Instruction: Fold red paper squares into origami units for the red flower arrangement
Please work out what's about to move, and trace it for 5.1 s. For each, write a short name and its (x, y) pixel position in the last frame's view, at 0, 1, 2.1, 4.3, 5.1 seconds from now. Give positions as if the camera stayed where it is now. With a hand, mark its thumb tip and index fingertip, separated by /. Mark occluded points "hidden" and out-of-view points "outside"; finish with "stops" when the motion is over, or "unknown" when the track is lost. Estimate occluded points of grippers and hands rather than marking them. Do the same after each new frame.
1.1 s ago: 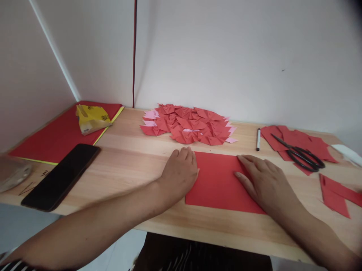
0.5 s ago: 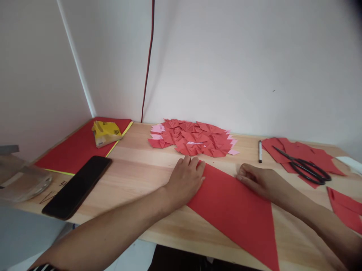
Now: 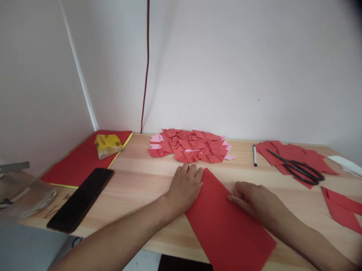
red paper sheet: (225, 222) (229, 177) (223, 169) (178, 142) (181, 144)
black-handled scissors: (297, 169) (297, 169) (297, 169) (236, 178) (231, 188)
left hand: (202, 183)/(202, 170) (194, 158)/(188, 144) (202, 171)/(198, 146) (167, 141)/(169, 139) (170, 142)/(172, 142)
right hand: (231, 195)/(243, 203) (249, 166)/(260, 180) (241, 162)/(246, 174) (239, 163)/(213, 184) (232, 176)/(207, 196)

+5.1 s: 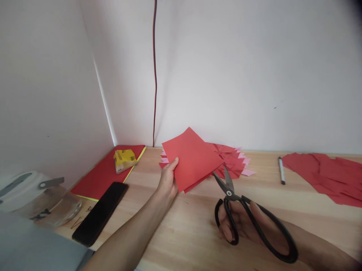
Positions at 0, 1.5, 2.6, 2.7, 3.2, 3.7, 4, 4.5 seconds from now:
red paper sheet: (191, 159) (196, 159) (196, 157) (197, 158) (199, 158) (198, 158) (198, 157) (201, 159)
black-handled scissors: (248, 215) (261, 203) (260, 203) (261, 204) (263, 204) (267, 204) stops
left hand: (179, 158)/(182, 156) (187, 159)/(189, 156) (186, 158)/(189, 156) (187, 159)/(190, 157) (189, 160)/(191, 157) (189, 161)/(192, 157) stops
right hand: (249, 200)/(220, 221) (260, 187)/(234, 210) (254, 188)/(236, 211) (256, 189)/(234, 211) (256, 186)/(234, 210) (256, 186)/(240, 210) (252, 185)/(241, 209) (257, 185)/(235, 207)

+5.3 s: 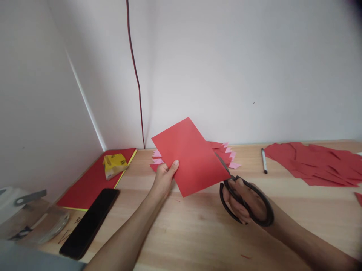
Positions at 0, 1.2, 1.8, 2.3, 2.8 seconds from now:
red paper sheet: (189, 157) (192, 159) (192, 160) (194, 160) (196, 162)
black-handled scissors: (242, 192) (245, 190) (243, 191) (243, 187) (248, 187)
left hand: (179, 161)/(183, 159) (182, 163)/(186, 161) (182, 163)/(185, 162) (182, 164)/(187, 163) (185, 165)/(190, 165)
right hand: (235, 178)/(224, 200) (241, 175)/(224, 196) (240, 177)/(221, 196) (243, 180)/(234, 207) (244, 176)/(244, 213)

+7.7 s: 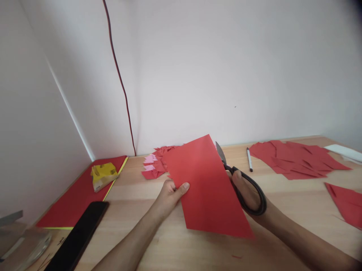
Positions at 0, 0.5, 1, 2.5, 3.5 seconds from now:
left hand: (189, 184)/(197, 186) (189, 184)/(197, 185) (190, 186)/(198, 189) (192, 187)/(199, 190) (193, 189)/(200, 193)

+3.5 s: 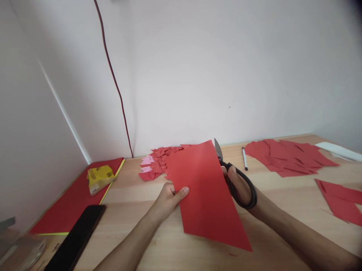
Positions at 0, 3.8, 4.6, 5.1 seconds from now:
red paper sheet: (206, 193) (202, 186) (208, 196) (209, 197)
black-handled scissors: (234, 175) (274, 171) stops
left hand: (189, 189)/(196, 193) (186, 184)/(189, 190) (182, 184)/(188, 181) (181, 187)/(186, 186)
right hand: (229, 167)/(219, 186) (213, 178)/(215, 186) (217, 174)/(215, 176) unknown

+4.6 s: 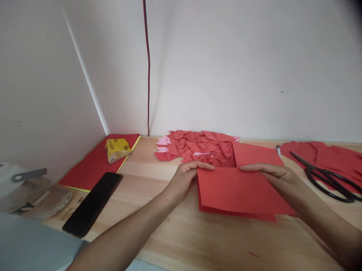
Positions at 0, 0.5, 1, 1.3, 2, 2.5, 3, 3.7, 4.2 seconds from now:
red paper sheet: (235, 190) (239, 191) (239, 193) (234, 198) (249, 214) (242, 192) (237, 190) (240, 215) (239, 218)
left hand: (206, 171)/(213, 169) (203, 174)/(210, 174) (203, 169)/(211, 175) (210, 173)/(211, 172) (223, 185)/(221, 173) (227, 186)/(221, 190) (218, 178)/(217, 186) (222, 185)/(215, 196) (224, 188)/(216, 198)

